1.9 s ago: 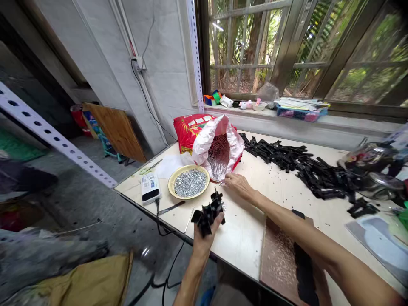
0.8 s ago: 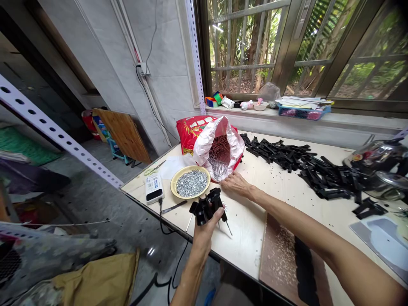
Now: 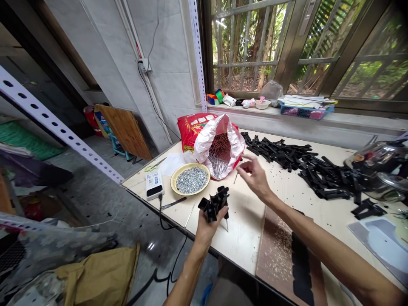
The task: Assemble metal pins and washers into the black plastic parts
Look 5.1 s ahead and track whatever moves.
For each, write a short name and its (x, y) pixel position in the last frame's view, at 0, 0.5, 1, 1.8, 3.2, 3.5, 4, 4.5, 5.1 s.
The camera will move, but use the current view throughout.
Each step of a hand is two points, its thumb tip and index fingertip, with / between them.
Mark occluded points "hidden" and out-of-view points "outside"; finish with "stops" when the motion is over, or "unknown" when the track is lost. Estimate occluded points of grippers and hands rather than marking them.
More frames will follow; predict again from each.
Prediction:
bunch of black plastic parts: (214, 204) (229, 210) (222, 208) (209, 202) (223, 211) (213, 202) (215, 199) (232, 203) (247, 210)
thin metal pin: (236, 177) (240, 199) (226, 201) hidden hidden hidden hidden hidden hidden
thin metal pin: hidden hidden hidden hidden hidden (218, 172) (219, 164) (239, 197) hidden
left hand: (228, 208)/(223, 201) (243, 219)/(238, 211) (238, 215)/(233, 211) (223, 207)/(219, 201) (233, 217)/(226, 216) (226, 209)/(222, 205) (230, 208)/(227, 205) (248, 215)/(242, 210) (268, 221)/(259, 214)
right hand: (239, 170)/(237, 161) (248, 189)/(247, 184) (232, 193)/(227, 189) (225, 181)/(222, 181) (224, 172)/(224, 175) (221, 172)/(220, 175) (225, 165)/(227, 158) (244, 191)/(243, 188) (262, 200)/(259, 184)

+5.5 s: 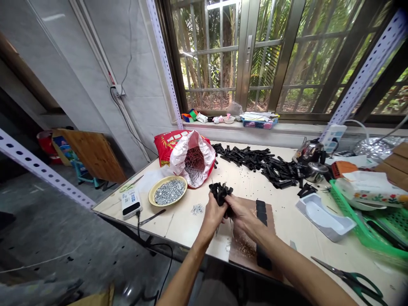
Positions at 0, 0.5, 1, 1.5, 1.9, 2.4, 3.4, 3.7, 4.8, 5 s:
bunch of black plastic parts: (221, 194) (228, 186) (239, 185) (229, 191) (224, 194) (219, 193) hidden hidden hidden hidden
black plastic part with pin: hidden hidden hidden hidden hidden hidden (287, 215) (294, 224) (250, 209) (252, 210)
left hand: (232, 200)/(224, 195) (230, 192)/(227, 188) (216, 187)/(215, 190) (205, 191)/(206, 194) (205, 191)/(208, 196) unknown
right hand: (222, 191)/(219, 197) (228, 188)/(232, 182) (232, 182)/(234, 182) (222, 188)/(228, 186) (222, 194)/(227, 185) (225, 211)/(215, 214) (279, 216)/(274, 209) (287, 225)/(281, 215) (237, 220)/(229, 212) (234, 219)/(228, 216)

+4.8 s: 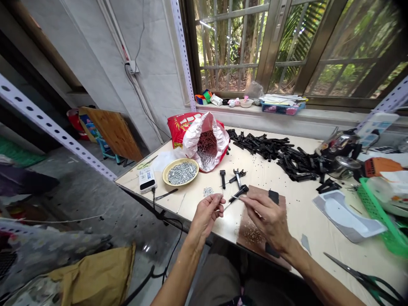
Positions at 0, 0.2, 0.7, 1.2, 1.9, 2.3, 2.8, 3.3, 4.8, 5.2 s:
black plastic part with pin: (266, 198) (268, 199) (272, 203) (287, 225) (305, 236) (306, 235) (320, 202) hidden hidden hidden
left hand: (221, 195)/(222, 198) (231, 198)/(232, 200) (241, 202)/(240, 204) (257, 209)/(256, 213) (261, 209)/(260, 213) (264, 210)/(262, 213) (261, 214)/(259, 205) (259, 215)/(260, 208) (233, 204)/(230, 197) (206, 194)/(206, 192)
right hand: (251, 207)/(242, 198) (247, 205)/(241, 201) (254, 208)/(250, 207) (267, 216)/(263, 217) (270, 217)/(265, 216) (271, 217)/(265, 217) (286, 197)/(285, 199) unknown

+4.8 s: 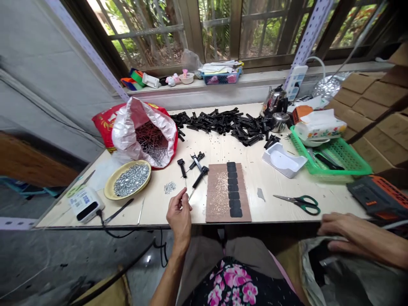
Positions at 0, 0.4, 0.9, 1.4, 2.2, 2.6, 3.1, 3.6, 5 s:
black plastic part with pin: (200, 177) (200, 178) (197, 178) (210, 187) (217, 191) (218, 188) (220, 190) (217, 190) hidden
left hand: (188, 196)/(186, 189) (161, 197)/(163, 193) (166, 197)/(169, 196) (165, 194)/(166, 197) (168, 195)/(168, 193) (171, 194)/(173, 192) (174, 193)/(175, 192) (183, 190)/(185, 188) (213, 192)/(211, 183)
right hand: (318, 234)/(316, 232) (203, 191)/(200, 194) (184, 184)/(177, 185) (182, 194)/(176, 195) (179, 194)/(182, 194) (182, 194)/(186, 195) (184, 195)/(187, 194) (194, 191)/(193, 192) unknown

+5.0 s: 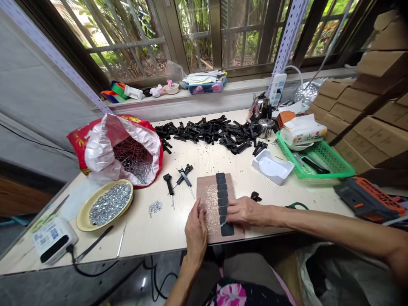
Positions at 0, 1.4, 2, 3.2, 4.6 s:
black plastic part with pin: (186, 177) (186, 177) (183, 178) (215, 198) (229, 207)
left hand: (202, 211)/(200, 200) (199, 217)/(201, 207) (147, 226)/(148, 222) (156, 223)/(160, 220) (185, 209)/(188, 209)

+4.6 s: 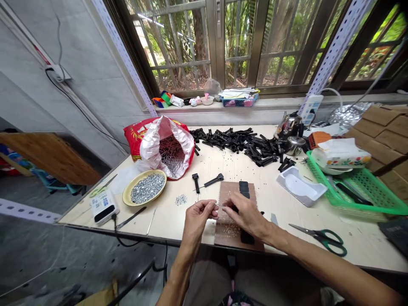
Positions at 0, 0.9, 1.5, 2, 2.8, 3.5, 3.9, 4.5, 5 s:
black plastic part with pin: (254, 212) (279, 190) (285, 198) (344, 238) hidden hidden hidden hidden hidden
black plastic part with pin: (214, 180) (214, 180) (214, 180) (214, 180) (214, 180) (227, 174) (239, 186) (225, 206) (230, 207)
left hand: (216, 202)/(217, 204) (229, 210)/(222, 198) stops
right hand: (225, 208)/(224, 207) (253, 196)/(253, 202) (254, 203)/(254, 207) (297, 227)/(293, 227) (253, 216)/(248, 216) (212, 182)/(211, 185) (218, 190)/(210, 189) (196, 208)/(190, 206) (197, 207)/(198, 207)

